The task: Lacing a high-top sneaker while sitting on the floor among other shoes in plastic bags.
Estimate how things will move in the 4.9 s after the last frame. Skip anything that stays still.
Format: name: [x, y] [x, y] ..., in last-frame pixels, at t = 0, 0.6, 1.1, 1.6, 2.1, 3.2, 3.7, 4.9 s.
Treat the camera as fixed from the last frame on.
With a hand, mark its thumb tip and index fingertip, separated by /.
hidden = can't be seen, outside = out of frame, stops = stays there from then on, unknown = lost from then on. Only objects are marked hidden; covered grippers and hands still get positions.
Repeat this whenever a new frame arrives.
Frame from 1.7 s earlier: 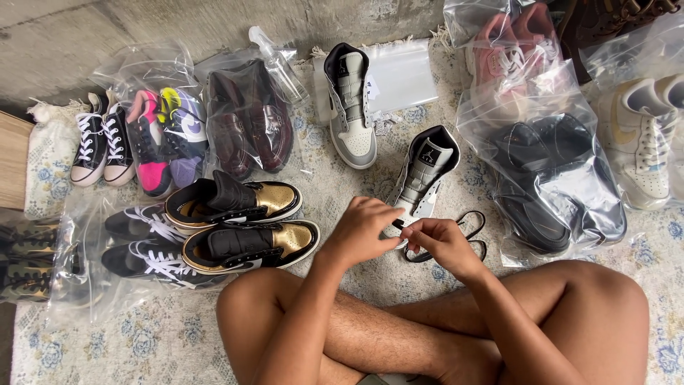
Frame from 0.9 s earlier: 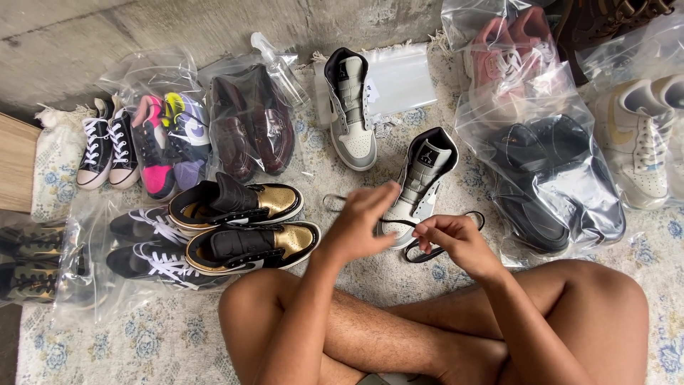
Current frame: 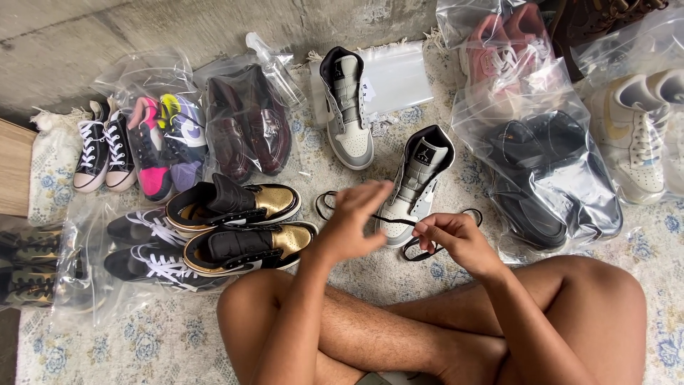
black shoelace: [400, 221] [361, 207] [344, 204] [347, 205] [338, 204] [344, 206] [335, 205] [337, 207]
left hand: [383, 226]/[394, 182] [288, 182]/[289, 179] [398, 218]/[409, 209] [278, 180]/[281, 180] [400, 220]/[412, 215] [323, 201]/[319, 172] [406, 241]/[406, 245] [406, 222]/[406, 222]
right hand: [422, 226]/[417, 239] [429, 227]/[424, 241] [417, 229]/[413, 243] [434, 227]/[431, 243] [422, 231]/[418, 243] [429, 235]/[427, 242] [416, 244]/[418, 250] [421, 213]/[429, 226]

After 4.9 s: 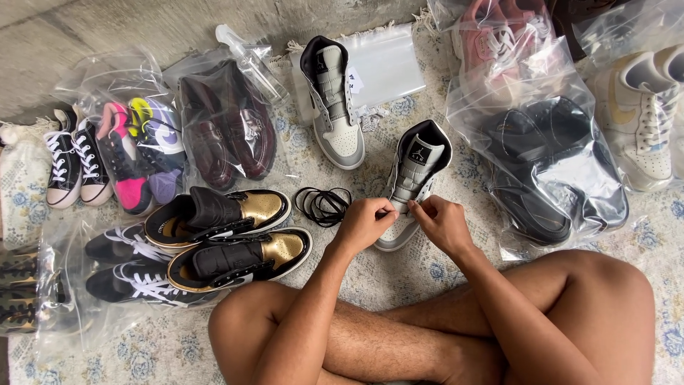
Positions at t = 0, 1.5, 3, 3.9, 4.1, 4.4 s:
right hand: [411, 206]/[420, 219] [418, 211]/[422, 220] [456, 235]/[461, 237] [425, 224]/[425, 210] [421, 225]/[424, 221] [439, 236]/[447, 237]

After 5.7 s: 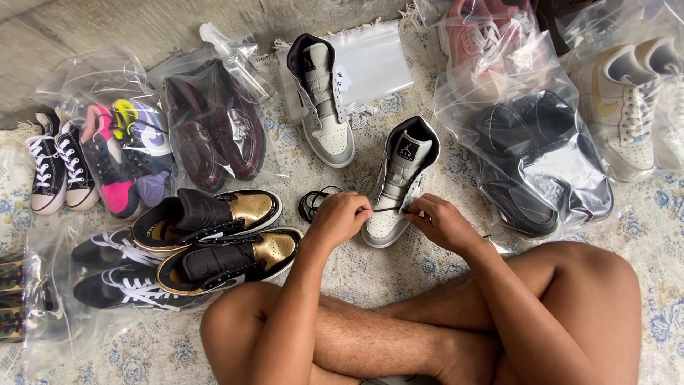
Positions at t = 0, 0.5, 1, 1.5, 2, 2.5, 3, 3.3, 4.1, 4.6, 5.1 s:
black shoelace: [383, 210] [386, 207] [401, 211] [326, 205] [393, 220] [390, 216] [327, 205] [401, 220] [399, 219] [396, 223] [404, 219]
left hand: [367, 213]/[365, 216] [356, 205]/[355, 206] [362, 207]/[362, 206] [395, 223]/[399, 220] [380, 221]/[382, 220] [373, 217]/[375, 217] [394, 225]/[394, 225] [389, 224]/[389, 226] [386, 216]/[386, 216] [388, 221]/[383, 224] [376, 216]/[373, 217]
right hand: [409, 219]/[411, 215] [424, 224]/[428, 223] [447, 229]/[454, 232] [404, 227]/[398, 201] [410, 229]/[410, 226] [412, 233]/[409, 220] [405, 231]/[402, 226] [417, 231]/[415, 232] [426, 229]/[421, 218] [400, 233]/[400, 232] [424, 232]/[425, 233]

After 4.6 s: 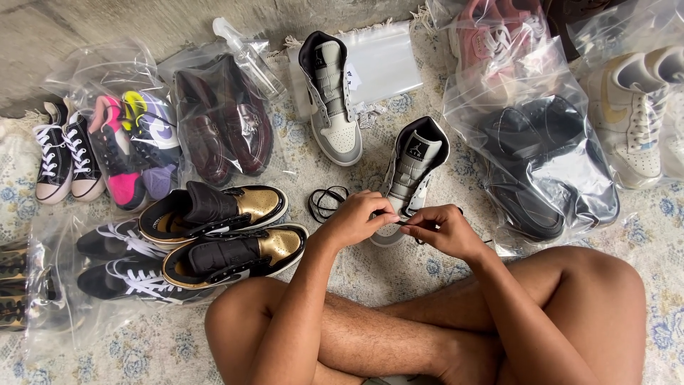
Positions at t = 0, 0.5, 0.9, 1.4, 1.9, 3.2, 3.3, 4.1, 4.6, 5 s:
black shoelace: [402, 221] [409, 217] [416, 220] [415, 222] [430, 225] [436, 222] [435, 222] [433, 220] stops
left hand: [394, 220]/[388, 222] [382, 214]/[379, 215] [380, 211]/[380, 216] [400, 223]/[400, 224] [350, 201]/[348, 202] [358, 199]/[356, 203] [361, 199]/[359, 203] [387, 214]/[385, 216] [376, 203]/[376, 210] [391, 219]/[387, 221]
right hand: [406, 232]/[405, 231] [429, 232]/[429, 232] [434, 243]/[438, 235] [420, 233]/[416, 231] [452, 230]/[452, 229] [453, 236]/[460, 243] [453, 237]/[458, 244] [432, 226]/[431, 226] [444, 231]/[444, 222] [418, 226]/[415, 227]

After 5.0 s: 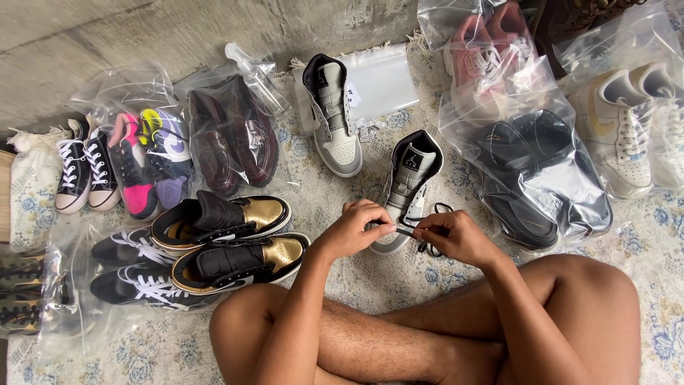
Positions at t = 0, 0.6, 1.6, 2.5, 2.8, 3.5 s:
black shoelace: [430, 228] [425, 228] [451, 223] [431, 240] stops
left hand: [392, 229]/[389, 231] [392, 231]/[387, 233] [393, 226]/[388, 223] [392, 214]/[394, 214] [403, 211]/[402, 212] [397, 202]/[388, 191]
right hand: [419, 236]/[416, 237] [411, 237]/[408, 237] [399, 233]/[395, 227] [406, 225]/[403, 226] [407, 219]/[404, 220] [415, 203]/[414, 206]

